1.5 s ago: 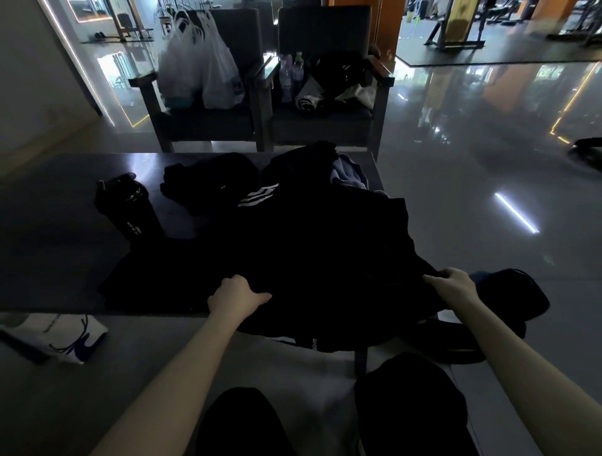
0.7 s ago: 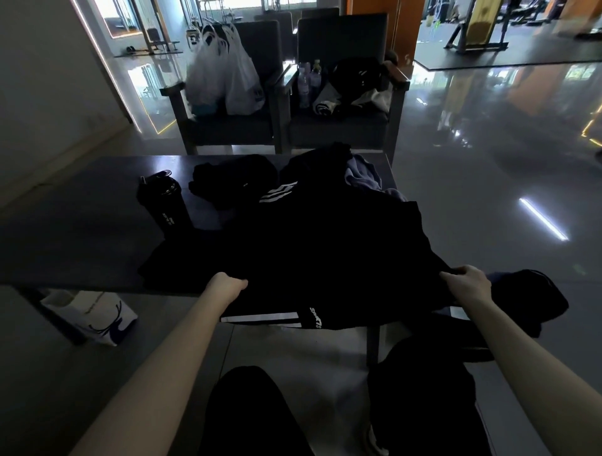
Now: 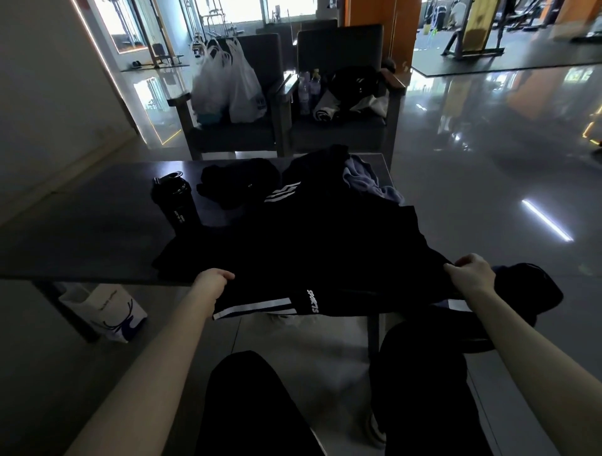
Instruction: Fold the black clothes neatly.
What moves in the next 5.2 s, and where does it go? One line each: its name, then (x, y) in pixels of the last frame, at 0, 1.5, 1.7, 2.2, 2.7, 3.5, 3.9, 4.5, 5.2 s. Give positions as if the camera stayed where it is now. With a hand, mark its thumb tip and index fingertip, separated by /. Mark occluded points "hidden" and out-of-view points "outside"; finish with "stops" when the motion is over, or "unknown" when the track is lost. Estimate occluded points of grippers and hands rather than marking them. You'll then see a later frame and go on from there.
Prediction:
black shorts with white stripes: (325, 256) (329, 251) (327, 248) (327, 240) (329, 228) (334, 233) (335, 238) (336, 246) (338, 251)
left hand: (219, 281)/(233, 277) (233, 301)/(235, 269) (233, 277)/(236, 259) (239, 219)/(236, 222) (255, 173)/(253, 186) (278, 196)/(274, 199) (272, 195)/(269, 193) (267, 214)/(264, 219) (296, 241)/(286, 228)
right hand: (447, 265)/(455, 266) (439, 270)/(438, 265) (437, 265)/(436, 263) (439, 223)/(437, 219) (425, 203)/(425, 207) (410, 216)/(412, 220) (420, 224)/(419, 225) (415, 223)/(413, 235) (381, 239)/(390, 226)

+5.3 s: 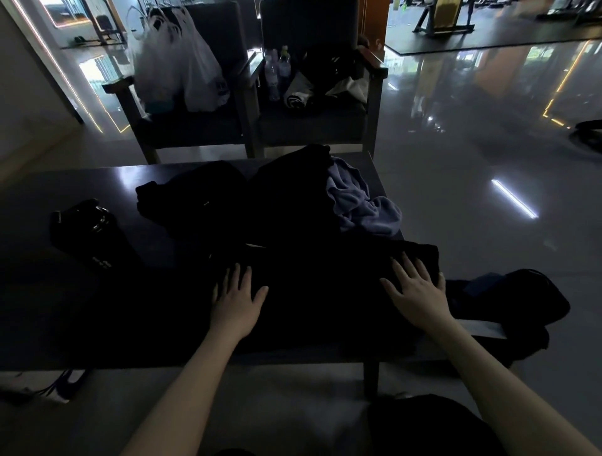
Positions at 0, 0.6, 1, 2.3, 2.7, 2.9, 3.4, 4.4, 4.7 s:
black shorts with white stripes: (325, 296) (324, 310) (325, 309) (324, 299) (323, 302) stops
left hand: (264, 284)/(247, 263) (286, 319)/(269, 293) (244, 372)/(262, 335) (265, 340)/(227, 274) (242, 336)/(248, 308) (257, 340)/(233, 294) (231, 316)/(231, 313) (282, 308)/(272, 291) (291, 316)/(283, 286)
right hand: (383, 277)/(393, 254) (379, 300)/(387, 275) (360, 375)/(365, 308) (361, 295)/(381, 314) (363, 297)/(384, 319) (364, 298)/(383, 318) (367, 299)/(384, 320) (368, 293)/(386, 304) (344, 318)/(342, 299)

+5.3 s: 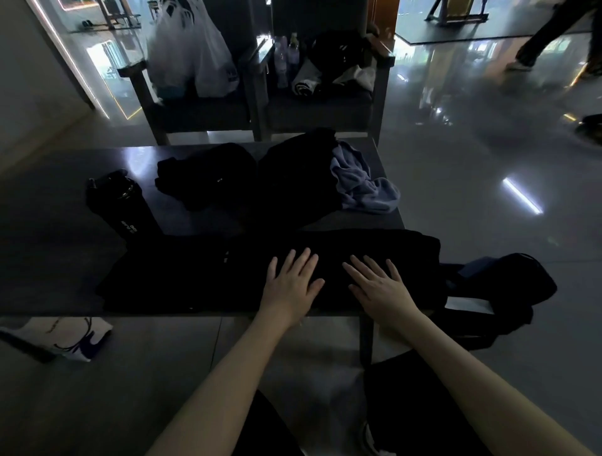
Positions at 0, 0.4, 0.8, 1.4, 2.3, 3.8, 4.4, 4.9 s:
black shorts with white stripes: (331, 270) (335, 268) (333, 268) (338, 268) (316, 268) (303, 269) (306, 270) (314, 270)
left hand: (319, 277)/(312, 250) (322, 275)/(312, 250) (338, 279)/(331, 254) (338, 279)/(331, 255) (322, 272)/(317, 251) (302, 271)/(301, 254) (330, 276)/(335, 263) (322, 274)/(318, 255)
right hand: (351, 286)/(343, 259) (380, 271)/(381, 254) (428, 263)/(426, 282) (445, 274)/(434, 283) (348, 283)/(355, 249) (324, 261)/(328, 234) (361, 251)/(374, 232) (372, 261)/(380, 263)

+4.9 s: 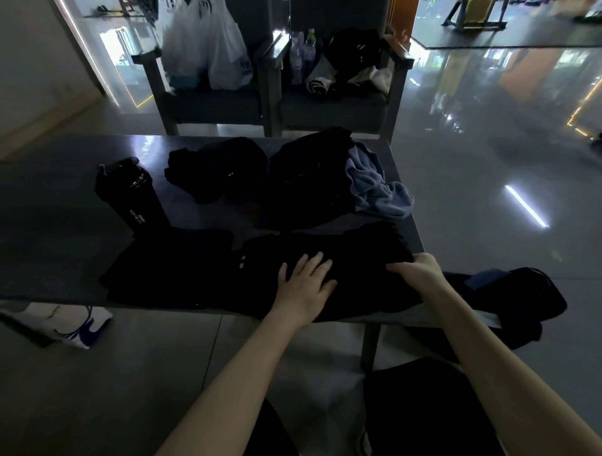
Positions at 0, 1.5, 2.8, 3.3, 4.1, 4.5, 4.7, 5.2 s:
black shorts with white stripes: (325, 273) (308, 277) (322, 280) (324, 280) (329, 281) (332, 285) (332, 287) (328, 283)
left hand: (334, 278)/(330, 257) (293, 277)/(280, 257) (294, 265)/(274, 262) (280, 271)/(271, 282) (285, 223)/(283, 233) (292, 232)/(273, 235) (298, 254)/(276, 258) (289, 264)/(267, 261)
right hand: (386, 267)/(393, 270) (333, 287)/(341, 265) (355, 276)/(370, 265) (368, 287)/(373, 300) (384, 242)/(382, 256) (372, 250)/(385, 263) (370, 278)/(375, 291) (378, 277)/(385, 291)

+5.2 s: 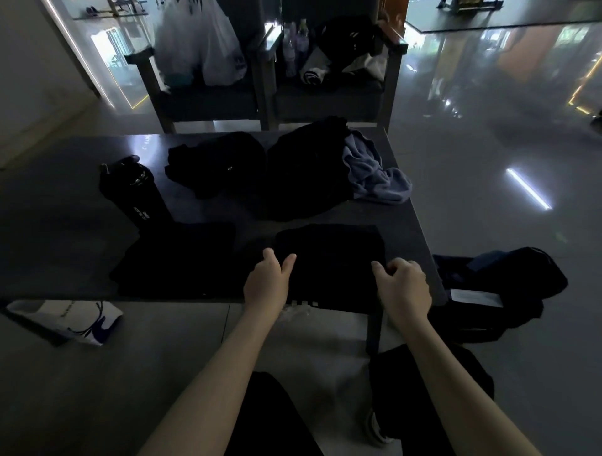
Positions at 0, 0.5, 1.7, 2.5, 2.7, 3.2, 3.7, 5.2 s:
black shorts with white stripes: (329, 267) (331, 275) (322, 265) (259, 230) (211, 239) (176, 256) (184, 261) (151, 255)
left hand: (291, 251)/(269, 249) (304, 265)/(294, 234) (309, 272)/(297, 244) (238, 231)/(240, 232) (183, 225)/(185, 228) (140, 237)/(122, 215) (172, 247)/(160, 228) (259, 211)/(249, 204)
right hand: (378, 259)/(385, 272) (380, 277)/(392, 255) (342, 247)/(357, 252) (291, 214)/(293, 198) (244, 216)/(249, 209) (198, 239)/(221, 218) (196, 246)/(209, 218) (300, 205)/(308, 189)

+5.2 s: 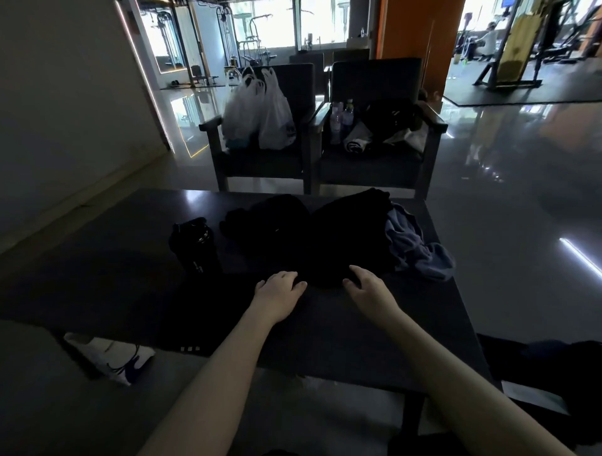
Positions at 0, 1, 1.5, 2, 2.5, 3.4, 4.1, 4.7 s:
black garment with striped trim: (348, 235) (351, 231) (339, 242) (361, 273) (351, 282) (390, 304) (418, 306) (461, 264)
left hand: (304, 280)/(294, 270) (326, 247)/(321, 265) (313, 218)/(305, 241) (315, 233)/(306, 255) (358, 218)/(341, 243) (411, 254)/(395, 258) (451, 251)/(432, 247) (404, 268)/(392, 256)
right hand: (344, 279)/(352, 262) (372, 280)/(369, 255) (372, 236)/(366, 235) (443, 254)/(434, 251) (357, 264)/(353, 261) (426, 260)/(410, 256) (435, 261)/(431, 262) (522, 183)/(524, 196)

